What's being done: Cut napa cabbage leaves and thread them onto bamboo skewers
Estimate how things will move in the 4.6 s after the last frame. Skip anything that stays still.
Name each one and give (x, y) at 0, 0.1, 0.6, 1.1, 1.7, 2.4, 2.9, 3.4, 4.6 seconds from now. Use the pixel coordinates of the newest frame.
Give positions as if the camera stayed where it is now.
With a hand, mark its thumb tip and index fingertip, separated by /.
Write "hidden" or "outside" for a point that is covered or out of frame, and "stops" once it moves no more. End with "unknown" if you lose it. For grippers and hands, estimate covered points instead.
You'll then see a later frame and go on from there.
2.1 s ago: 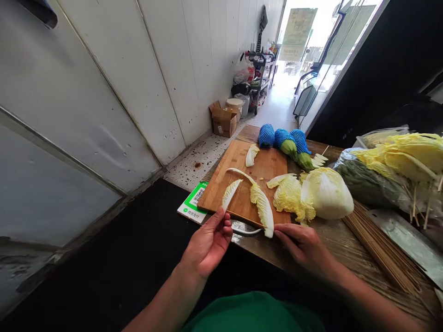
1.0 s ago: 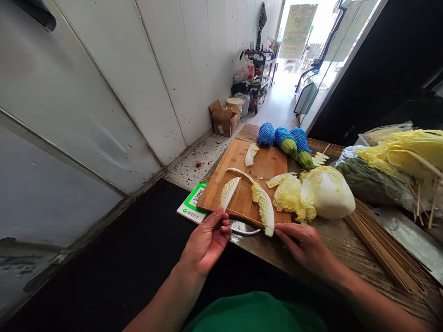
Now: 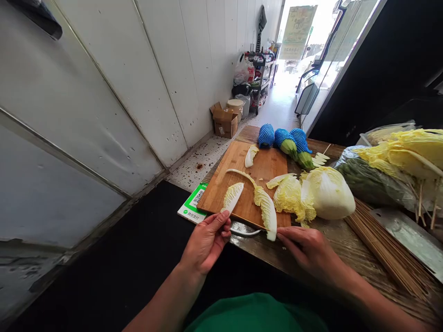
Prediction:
bamboo skewer: (249, 223) (249, 223) (251, 223) (256, 222) (252, 216) (357, 182) (302, 185) (318, 183) (366, 170)
long napa cabbage leaf: (267, 210) (268, 211) (269, 211) (270, 209) (272, 209) (359, 185) (310, 192) (316, 188) (360, 182)
small napa cabbage leaf: (233, 196) (233, 197) (236, 196) (247, 198) (266, 204) (346, 188) (303, 192) (308, 187) (349, 180)
thin curved cabbage strip: (241, 172) (241, 172) (241, 172) (241, 172) (241, 172) (242, 172) (247, 184) (250, 139) (273, 151)
left hand: (228, 214)/(227, 215) (229, 214)/(229, 215) (233, 213)/(231, 214) (248, 217)/(245, 221) (269, 223)/(267, 231) (232, 170)/(235, 163) (232, 196)/(236, 185) (250, 150)/(245, 144) (268, 173)/(270, 166)
right hand: (281, 238)/(273, 242) (282, 238)/(272, 240) (282, 238)/(271, 240) (282, 236)/(272, 238) (280, 234)/(270, 234) (371, 212)/(355, 207) (332, 215)/(318, 210) (340, 215)/(327, 209) (379, 211)/(361, 204)

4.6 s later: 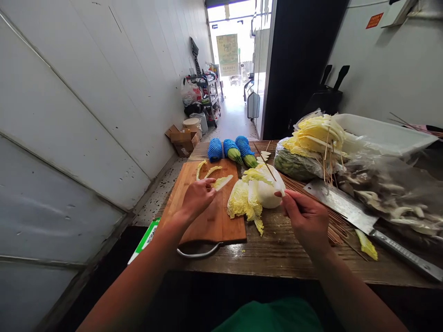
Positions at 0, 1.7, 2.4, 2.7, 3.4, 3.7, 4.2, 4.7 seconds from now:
bamboo skewer: (269, 169) (290, 168) (297, 175) (298, 175) (293, 179) (294, 179) (276, 179) (304, 173)
long napa cabbage leaf: (269, 179) (281, 175) (284, 175) (285, 175) (282, 176) (283, 175) (276, 179) (282, 182)
small napa cabbage leaf: (262, 180) (277, 176) (280, 177) (281, 176) (277, 177) (279, 177) (268, 182) (277, 185)
long napa cabbage leaf: hidden hidden (225, 195) (225, 195) (222, 200) (222, 188) (221, 180) (217, 186)
left hand: (214, 190)/(217, 182) (249, 186)/(254, 170) (229, 156)/(227, 156) (215, 157)/(217, 154) (235, 187)/(233, 183) (225, 169)/(223, 170) (215, 190)/(221, 186) (211, 204)/(214, 191)
right hand: (283, 198)/(275, 196) (302, 200)/(297, 193) (305, 200)/(301, 192) (304, 200)/(300, 194) (302, 200)/(296, 194) (302, 199)/(296, 194) (288, 201)/(282, 195) (304, 195)/(296, 195)

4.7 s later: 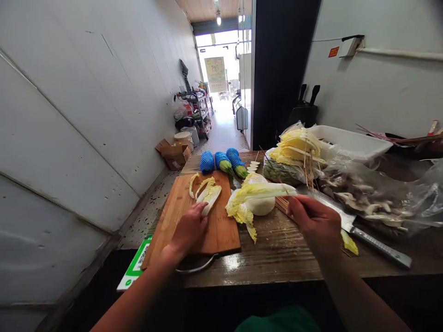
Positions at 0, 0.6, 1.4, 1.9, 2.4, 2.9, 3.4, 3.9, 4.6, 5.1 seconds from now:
bamboo skewer: hidden hidden hidden hidden hidden (216, 229) (203, 270) (201, 274) (201, 276) (204, 278)
long napa cabbage leaf: (210, 198) (210, 197) (213, 194) (208, 209) (202, 228) (187, 243) (193, 241) (198, 243) (197, 246) (201, 248)
left hand: (206, 216)/(208, 204) (207, 211)/(203, 207) (210, 208)/(209, 199) unknown
right hand: (287, 200)/(281, 201) (266, 178)/(265, 177) (304, 215)/(306, 221) (317, 213)/(319, 220) (340, 293)/(330, 289) (243, 239)/(240, 230) (231, 290)/(209, 267) (226, 296)/(205, 278) (228, 297)/(205, 280) (233, 299)/(209, 280)

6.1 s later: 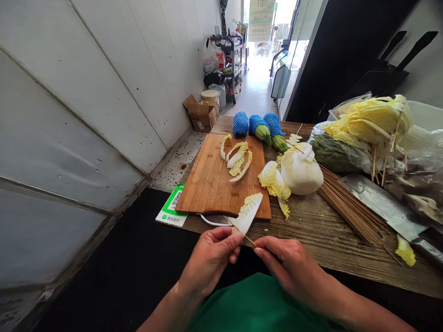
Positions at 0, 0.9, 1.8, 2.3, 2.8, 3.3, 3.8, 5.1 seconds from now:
bamboo skewer: (248, 238) (276, 213) (246, 229) (248, 230) (248, 231) (250, 232) (250, 232) (247, 230)
long napa cabbage leaf: (248, 213) (289, 220) (266, 220) (266, 220) (267, 222) (268, 223) (268, 224) (266, 220)
pale napa cabbage leaf: (244, 170) (256, 166) (237, 197) (236, 196) (238, 196) (236, 196) (237, 198) (240, 200)
left hand: (242, 234)/(241, 241) (250, 187)/(255, 179) (220, 210)/(222, 206) (222, 211)/(222, 207) (222, 211)/(225, 207) (224, 212)/(223, 209) (227, 213)/(226, 208) (227, 212)/(227, 210)
right hand: (261, 252)/(256, 259) (304, 247)/(295, 257) (272, 253)/(258, 250) (272, 253)/(259, 251) (274, 256)/(262, 253) (276, 256)/(263, 252) (277, 258)/(264, 257) (275, 249)/(262, 250)

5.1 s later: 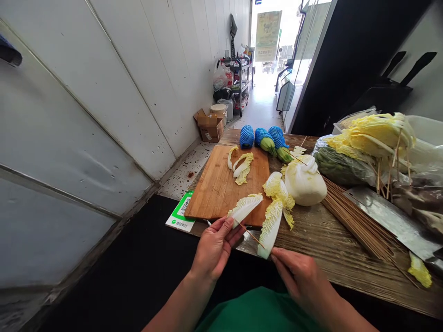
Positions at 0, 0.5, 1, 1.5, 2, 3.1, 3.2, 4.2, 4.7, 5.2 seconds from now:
bamboo skewer: (252, 236) (239, 216) (233, 214) (234, 216) (235, 216) (240, 220) (240, 221) (256, 228) (261, 224) (364, 244)
long napa cabbage leaf: (270, 228) (263, 199) (267, 201) (267, 203) (269, 203) (270, 205) (269, 204) (269, 220) (282, 226) (357, 241)
pale napa cabbage leaf: (245, 207) (235, 200) (231, 196) (237, 199) (234, 199) (238, 203) (239, 204) (245, 204) (269, 221) (350, 239)
left hand: (233, 218)/(233, 216) (227, 213)/(226, 210) (224, 213)/(224, 209) (223, 213)/(224, 209) (225, 215)/(225, 210) (233, 217)/(233, 216) (235, 218)/(234, 217) (241, 218)/(242, 218) (255, 229)/(257, 216) (260, 173)/(261, 173)
right hand: (278, 256)/(266, 257) (244, 222)/(237, 220) (245, 228)/(234, 216) (247, 227)/(234, 219) (248, 229)/(236, 221) (247, 226)/(248, 238) (248, 225)/(249, 238) (270, 242)/(271, 257) (289, 248)/(286, 265) (378, 276)/(367, 293)

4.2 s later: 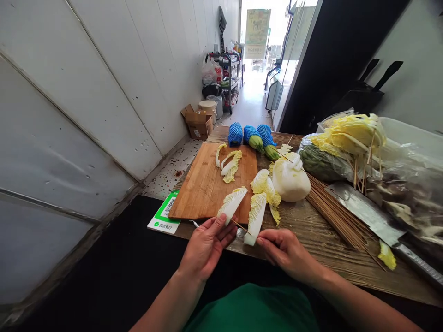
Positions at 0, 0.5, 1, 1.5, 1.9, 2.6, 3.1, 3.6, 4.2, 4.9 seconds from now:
bamboo skewer: (242, 228) (248, 224) (342, 238) (324, 231) (294, 198) (239, 209) (234, 213) stops
long napa cabbage leaf: (255, 219) (268, 225) (337, 236) (322, 235) (308, 215) (254, 200) (253, 205) stops
pale napa cabbage leaf: (232, 204) (255, 220) (331, 233) (315, 233) (297, 211) (243, 199) (242, 204) stops
short napa cabbage leaf: (260, 180) (260, 180) (260, 180) (259, 173) (210, 197) (209, 181) (221, 192) stops
left hand: (228, 218)/(229, 218) (241, 229)/(243, 216) (248, 172)/(248, 172) (259, 172)/(255, 166) (210, 186)/(217, 190) (212, 204)/(209, 204) (212, 209)/(212, 207) (212, 207)/(215, 204) stops
right hand: (257, 241)/(257, 256) (274, 246)/(271, 264) (355, 268)/(344, 284) (340, 261)/(337, 287) (316, 239)/(305, 251) (259, 218)/(256, 225) (258, 224)/(254, 233) stops

